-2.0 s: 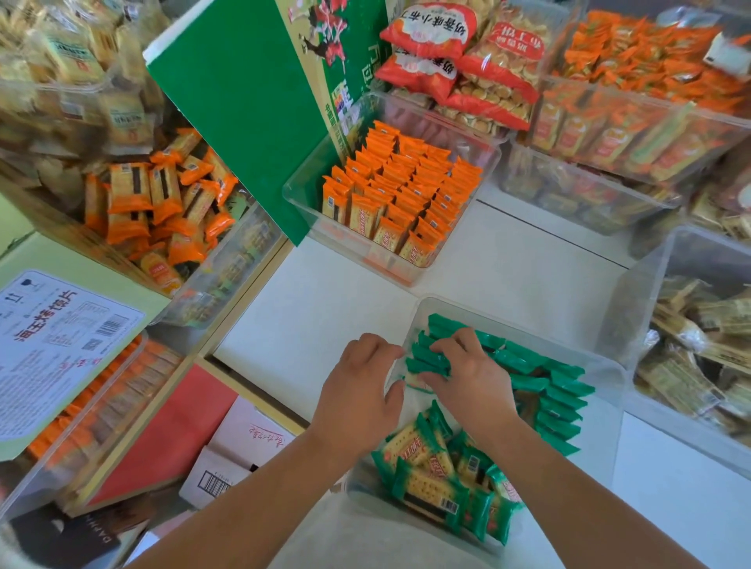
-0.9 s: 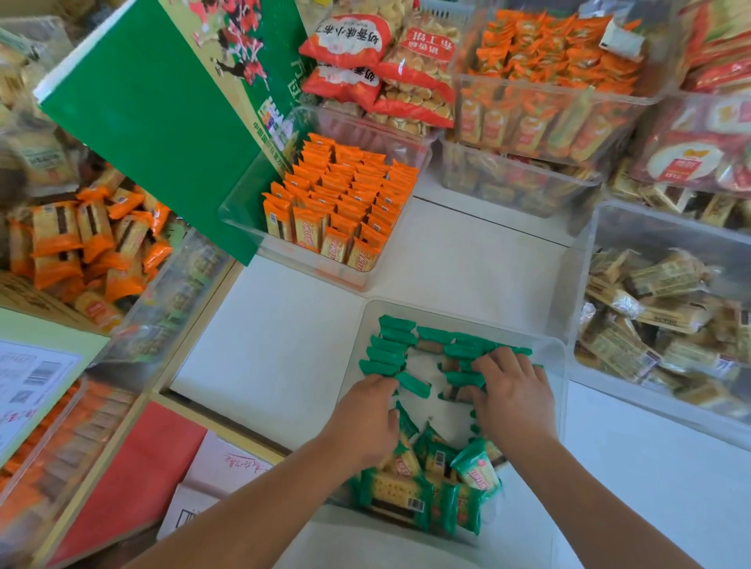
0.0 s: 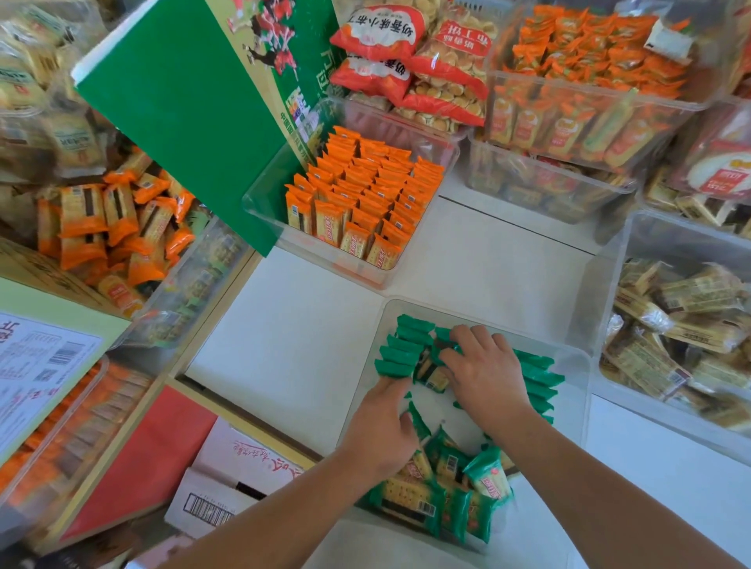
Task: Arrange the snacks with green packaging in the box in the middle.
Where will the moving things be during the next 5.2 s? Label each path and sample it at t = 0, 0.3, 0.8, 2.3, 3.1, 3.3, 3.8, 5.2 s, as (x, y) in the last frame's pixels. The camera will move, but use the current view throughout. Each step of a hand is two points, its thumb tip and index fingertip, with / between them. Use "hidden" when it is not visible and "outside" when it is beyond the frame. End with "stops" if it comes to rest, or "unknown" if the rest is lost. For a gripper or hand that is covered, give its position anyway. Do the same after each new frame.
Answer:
green-edged cracker packet: (407, 501) (407, 501) (407, 501) (407, 501) (407, 501) (407, 501) (410, 487) (416, 424)
green-edged cracker packet: (489, 476) (489, 476) (489, 476) (489, 476) (489, 476) (475, 475) (503, 448) (442, 372)
left hand: (407, 407)/(412, 376) (410, 406)/(410, 372) (418, 397)/(412, 377) (451, 393)/(451, 371) (431, 445)/(430, 429) (434, 505)/(439, 458) (398, 502)/(410, 456) (431, 439)/(415, 399)
right hand: (460, 373)/(457, 365) (457, 381)/(467, 364) (457, 363)/(464, 354) (497, 391)/(485, 358) (489, 431)/(494, 411) (469, 488)/(460, 438) (505, 450)/(496, 426) (453, 379)/(454, 359)

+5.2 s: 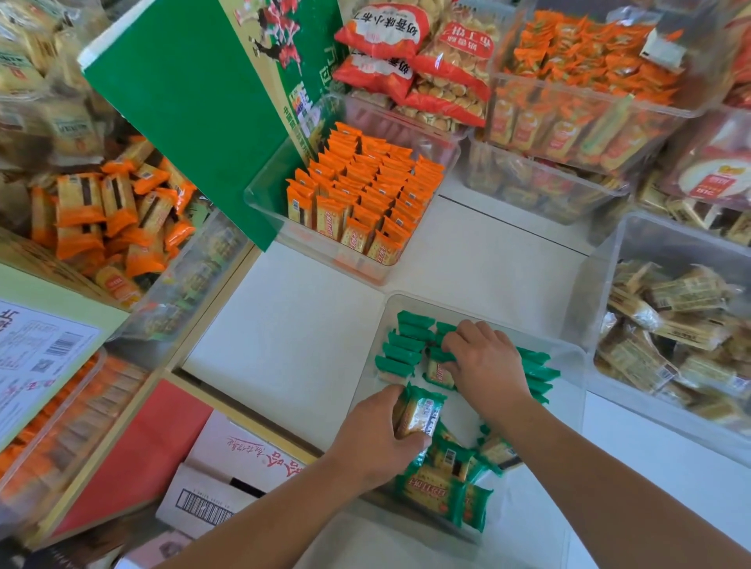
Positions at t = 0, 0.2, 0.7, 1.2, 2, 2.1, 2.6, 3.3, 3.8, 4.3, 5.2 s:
green-edged cracker packet: (418, 417) (419, 415) (454, 418) (474, 390) hidden hidden hidden hidden hidden hidden hidden
left hand: (433, 431)/(417, 393) (434, 431)/(415, 396) (449, 456)/(441, 390) (440, 399)/(438, 377) (428, 384)/(439, 375) (434, 385)/(441, 368) (377, 384)/(366, 368) (361, 412)/(361, 389) (387, 445)/(409, 395) (415, 432)/(399, 410) (430, 487)/(432, 462)
right hand: (452, 374)/(454, 354) (441, 359)/(446, 346) (454, 399)/(450, 371) (464, 410)/(471, 376) (476, 426)/(488, 389) (478, 429)/(489, 387) (375, 432)/(382, 383) (402, 386)/(409, 370) (447, 426)/(451, 427) (457, 439)/(449, 404) (482, 443)/(491, 412)

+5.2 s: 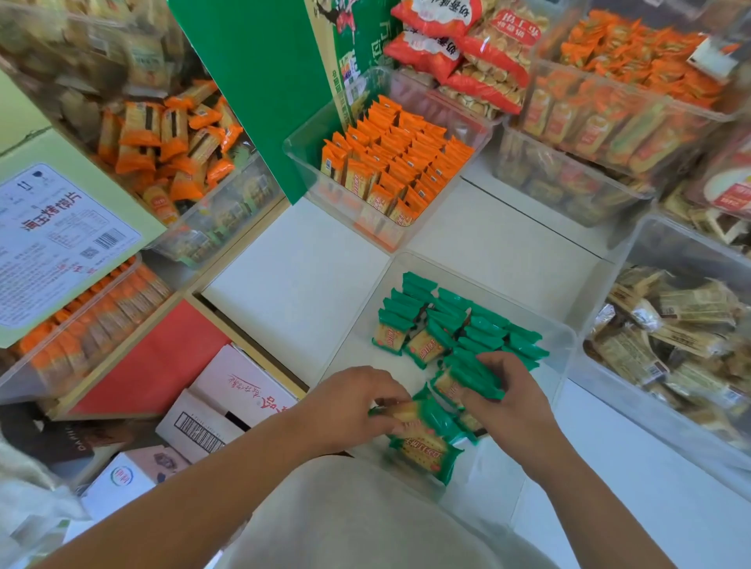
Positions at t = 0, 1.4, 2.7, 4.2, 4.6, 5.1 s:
small stack of green-edged cracker packets: (425, 448) (425, 448) (445, 409) (441, 371) (425, 362) (421, 365)
left hand: (401, 422)/(408, 403) (378, 399)/(381, 379) (444, 405)/(433, 387) (412, 377)/(411, 336) (380, 358)/(366, 299) (390, 370)/(396, 343)
right hand: (457, 391)/(471, 364) (438, 374)/(444, 370) (456, 400)/(471, 364) (425, 392)/(437, 349) (415, 384)/(437, 342) (441, 371)/(469, 332)

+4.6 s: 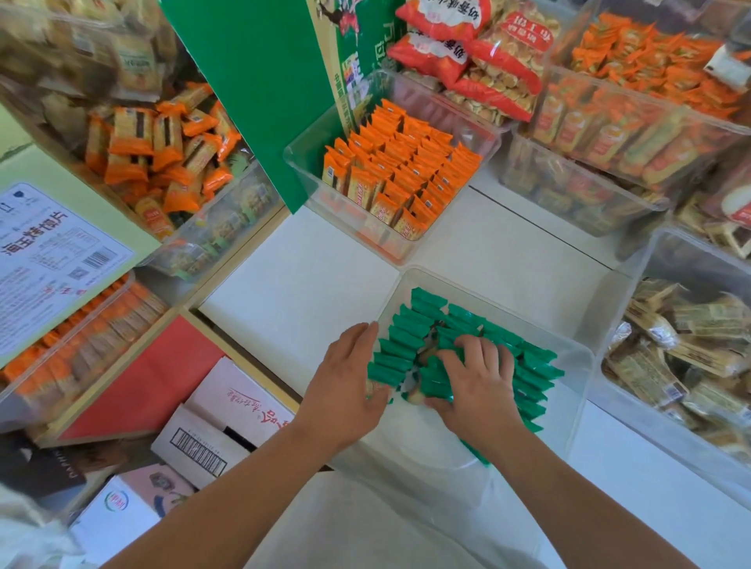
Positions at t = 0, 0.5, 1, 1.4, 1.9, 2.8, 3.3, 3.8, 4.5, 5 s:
clear plastic bin of green snack packets: (467, 389) (467, 389) (467, 389) (467, 389) (455, 410) (499, 307) (526, 256) (532, 251) stops
left hand: (391, 383)/(376, 320) (402, 395)/(407, 366) (429, 395)/(435, 359) (401, 425)/(410, 390) (401, 515)/(401, 469) (439, 374)/(433, 358) (473, 310)/(461, 299) (505, 292)/(478, 284) (501, 275)/(500, 266) (505, 253)/(507, 245)
right hand: (426, 406)/(448, 361) (454, 394)/(483, 352) (494, 445)/(519, 388) (496, 428)/(523, 374) (508, 478)/(562, 439) (503, 400)/(511, 387) (532, 321)/(557, 304) (558, 309)/(563, 297) (557, 292)/(558, 287) (566, 291)/(577, 280)

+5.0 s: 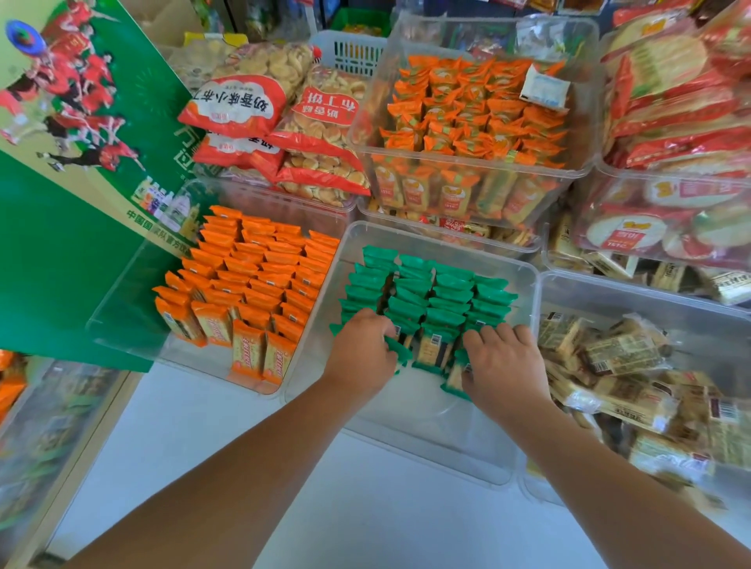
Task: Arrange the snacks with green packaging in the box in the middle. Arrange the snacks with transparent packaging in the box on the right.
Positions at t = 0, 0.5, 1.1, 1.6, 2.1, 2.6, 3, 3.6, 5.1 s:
clear plastic bin of transparent-wrapped snacks: (640, 393) (640, 393) (631, 392) (658, 433) outside outside outside stops
transparent-wrapped biscuit packet: hidden hidden (729, 421) (729, 421) (729, 421) (729, 421) (729, 421) outside outside
left hand: (392, 352)/(392, 341) (386, 337)/(390, 316) (626, 526)/(617, 498) outside/(673, 563) outside outside outside/(667, 557) outside outside
right hand: (472, 373)/(478, 356) (470, 371)/(473, 350) (683, 530)/(693, 526) outside outside outside outside outside outside

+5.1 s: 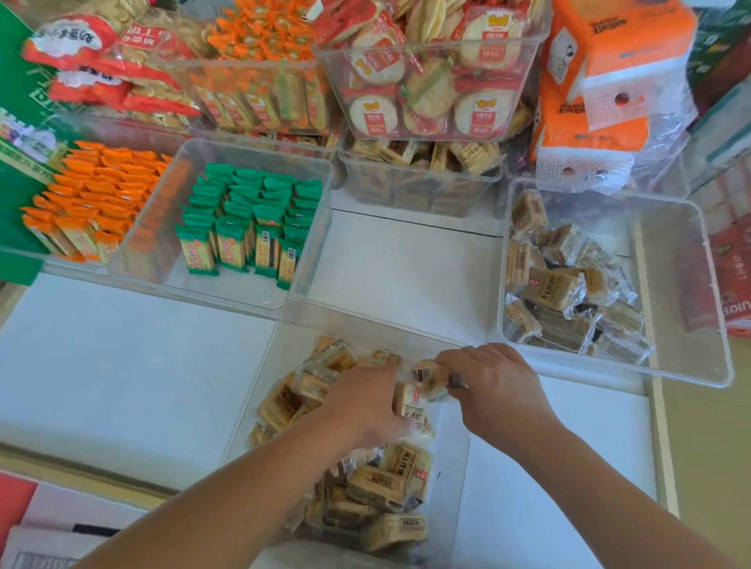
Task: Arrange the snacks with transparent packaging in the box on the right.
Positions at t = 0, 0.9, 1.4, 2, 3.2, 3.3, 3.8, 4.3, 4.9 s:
transparent-wrapped biscuit packet: (411, 405) (417, 404) (421, 399) (425, 395) (425, 382) stops
transparent-wrapped biscuit packet: hidden hidden hidden hidden hidden hidden (392, 478) (397, 466) (461, 440)
left hand: (414, 423)/(399, 377) (415, 433)/(420, 385) (415, 429)/(411, 390) (399, 424)/(399, 419) (406, 445)/(412, 424) (398, 450)/(400, 429) (391, 472)/(368, 479) (390, 486)/(405, 461) (404, 482)/(424, 448)
right hand: (466, 397)/(447, 372) (424, 424)/(416, 386) (451, 415)/(436, 393) (446, 428)/(441, 402) (435, 436)/(419, 430) (435, 446)/(421, 435) (422, 448)/(415, 433) (398, 481)/(407, 437) (454, 453)/(460, 417)

